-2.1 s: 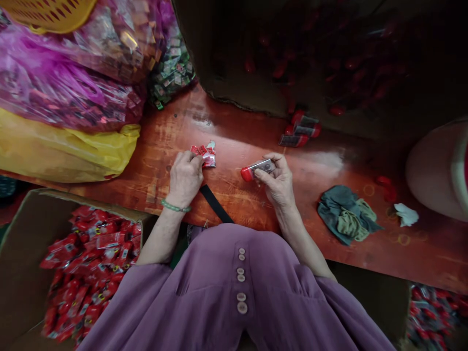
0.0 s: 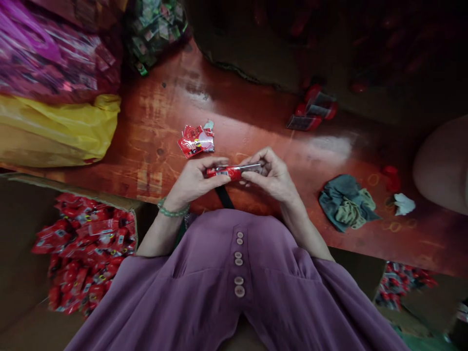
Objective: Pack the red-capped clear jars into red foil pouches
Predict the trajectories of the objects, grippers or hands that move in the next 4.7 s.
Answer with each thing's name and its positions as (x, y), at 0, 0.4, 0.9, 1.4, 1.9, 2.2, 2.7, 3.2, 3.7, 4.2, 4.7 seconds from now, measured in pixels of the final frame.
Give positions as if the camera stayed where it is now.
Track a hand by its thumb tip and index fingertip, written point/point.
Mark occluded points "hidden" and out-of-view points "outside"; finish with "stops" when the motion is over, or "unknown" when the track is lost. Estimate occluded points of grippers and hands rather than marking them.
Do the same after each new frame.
red-capped clear jar: (246, 171) (237, 169) (229, 164) (225, 161) (176, 189) hidden hidden hidden hidden hidden hidden
red foil pouch: (223, 173) (215, 164) (209, 156) (214, 154) (164, 188) hidden hidden hidden hidden hidden hidden
red-capped clear jar: (322, 110) (322, 110) (322, 110) (322, 110) (322, 110) (322, 110) (322, 110) (322, 110) (316, 107) (275, 162) (247, 143)
left hand: (231, 180)/(232, 166) (223, 167)/(221, 166) (217, 162)/(220, 163) (228, 160)/(234, 153) (209, 197)/(211, 198) unknown
right hand: (241, 174)/(252, 166) (235, 173)/(238, 166) (226, 169)/(227, 163) (227, 170)/(230, 166) (215, 199)/(223, 188) (332, 195)/(343, 183) (351, 197)/(345, 199) (346, 126)/(337, 125) (316, 120)/(310, 95) (273, 166)/(272, 155) (238, 151)/(245, 140)

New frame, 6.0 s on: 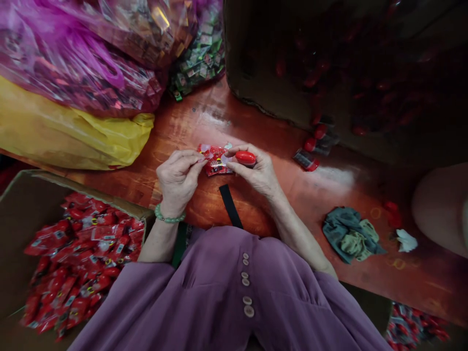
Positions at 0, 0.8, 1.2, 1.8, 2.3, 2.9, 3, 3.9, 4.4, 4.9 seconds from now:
red-capped clear jar: (246, 159) (229, 158) (246, 175) (257, 178) (259, 186) (257, 194) (258, 193) (256, 196) (253, 198) (254, 189)
red foil pouch: (211, 160) (214, 173) (221, 176) (231, 184) (237, 187) (240, 194) (240, 194) (244, 197) (239, 198) (240, 181)
left hand: (205, 160)/(207, 159) (212, 179)/(217, 176) (219, 181)/(221, 176) (231, 187)/(230, 187) (237, 190)/(236, 188) (245, 198)/(246, 193) (246, 198)/(247, 194) (247, 197)/(247, 203) (252, 201)/(248, 204) (252, 193)/(249, 193)
right hand: (225, 163)/(227, 155) (221, 169)/(218, 163) (227, 184)/(225, 168) (239, 185)/(238, 168) (252, 196)/(238, 175) (250, 202)/(239, 197) (250, 203)/(239, 196) (252, 209)/(241, 197) (243, 212)/(247, 197) (253, 183)/(254, 185)

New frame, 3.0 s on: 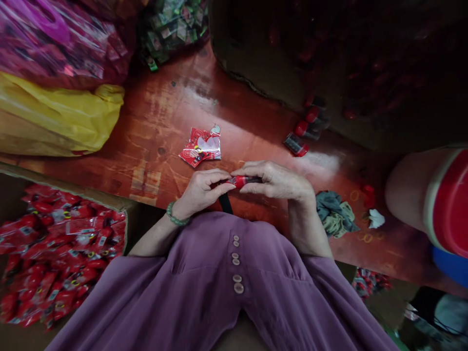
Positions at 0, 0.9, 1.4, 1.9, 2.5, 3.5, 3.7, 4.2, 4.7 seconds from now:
red-capped clear jar: (247, 180) (246, 183) (243, 185) (242, 175) (249, 173) (244, 165) (248, 161) (235, 171) hidden
red foil pouch: (229, 181) (233, 185) (228, 185) (228, 168) (231, 154) (224, 140) (229, 142) (223, 162) (57, 228)
left hand: (235, 186)/(237, 181) (236, 184)/(236, 191) (242, 188)/(238, 191) (241, 180)/(238, 180) (244, 170)/(240, 166) (244, 153)/(242, 154) (248, 157)/(240, 159) (237, 169)/(238, 165) (89, 225)/(75, 231)
right hand: (239, 190)/(227, 183) (241, 196)/(230, 184) (232, 199)/(236, 184) (242, 170)/(243, 172) (244, 182)/(242, 159) (243, 171)/(239, 157) (241, 169)/(242, 152) (228, 180)/(237, 175) (216, 162)/(209, 150)

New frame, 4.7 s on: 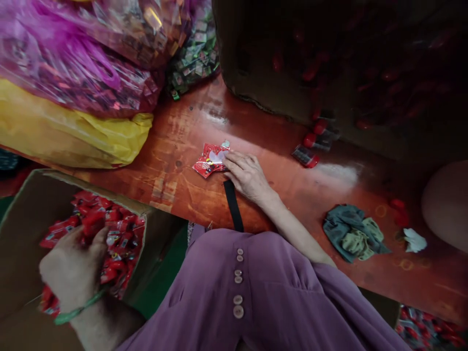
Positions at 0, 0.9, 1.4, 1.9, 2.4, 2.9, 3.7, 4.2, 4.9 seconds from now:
red-capped clear jar: (306, 156) (306, 156) (306, 156) (306, 156) (306, 156) (303, 154) (297, 174) (278, 190) (270, 193)
red foil pouch: hidden (215, 161) (216, 160) (238, 176) (257, 197) (263, 183) (260, 182) (257, 189) (254, 193)
stack of red foil pouches: (211, 160) (215, 155) (218, 153) stops
left hand: (116, 226)/(105, 230) (210, 170)/(214, 168) (207, 162)/(209, 161) (234, 175)/(237, 164) (258, 199)/(259, 203) (265, 189)/(260, 186) (262, 190)/(256, 185) (257, 192)/(252, 191) (261, 196)/(264, 192)
right hand: (225, 173)/(220, 162) (223, 170)/(223, 171) (229, 171)/(226, 165) (246, 172)/(243, 176) (262, 199)/(260, 201) (295, 158)/(298, 148) (306, 182)/(315, 166) (287, 196)/(285, 189) (281, 195)/(274, 189)

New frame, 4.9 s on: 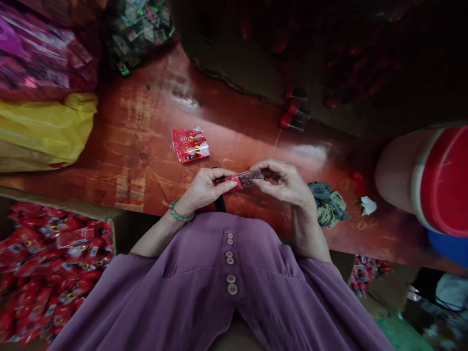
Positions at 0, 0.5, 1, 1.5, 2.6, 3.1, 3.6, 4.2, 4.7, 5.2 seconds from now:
red-capped clear jar: (246, 179) (242, 169) (236, 166) (235, 164) (218, 187) (84, 227) hidden hidden hidden hidden
red foil pouch: (230, 181) (219, 163) (211, 151) (215, 149) (205, 175) (66, 230) hidden hidden hidden hidden
red-capped clear jar: (299, 109) (299, 109) (299, 109) (299, 109) (299, 109) (299, 109) (299, 109) (300, 109) (276, 137) (267, 157)
red-capped clear jar: (292, 122) (292, 122) (292, 122) (292, 122) (292, 122) (292, 122) (292, 122) (291, 123) (262, 146) (261, 146)
left hand: (237, 184)/(240, 179) (223, 174)/(222, 158) (227, 161)/(224, 159) (229, 160)/(230, 158) (218, 187)/(220, 183) (89, 233)/(81, 259) (190, 167)/(192, 150) (204, 149)/(203, 149) (200, 144)/(198, 147) (200, 142)/(202, 145)
right hand: (257, 180)/(249, 175) (248, 173)/(253, 163) (232, 173)/(236, 163) (233, 173)/(238, 164) (217, 197)/(218, 183) (205, 169)/(198, 156) (200, 156)/(200, 155) (294, 113)/(296, 104) (282, 132)/(274, 123) (273, 144)/(266, 143)

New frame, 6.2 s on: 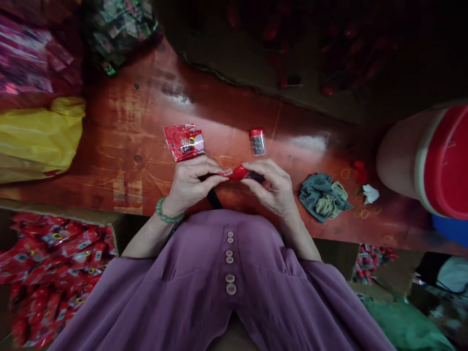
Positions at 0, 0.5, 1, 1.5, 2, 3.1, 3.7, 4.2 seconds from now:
red-capped clear jar: (246, 174) (244, 185) (246, 185) (243, 166) (235, 164) (233, 158) (191, 191) hidden
red foil pouch: (225, 175) (226, 190) (228, 188) (221, 165) (212, 149) (213, 146) (174, 185) hidden
left hand: (229, 177)/(227, 176) (232, 189)/(235, 191) (238, 189)/(236, 193) (230, 170)/(231, 169) (229, 160)/(228, 160) (229, 155)/(229, 161) (198, 198)/(199, 183) (106, 217)/(57, 194)
right hand: (242, 181)/(238, 168) (239, 192)/(229, 180) (239, 195)/(228, 185) (236, 174)/(232, 162) (237, 171)/(232, 156) (230, 167)/(231, 154) (201, 209)/(208, 196) (253, 146)/(260, 129)

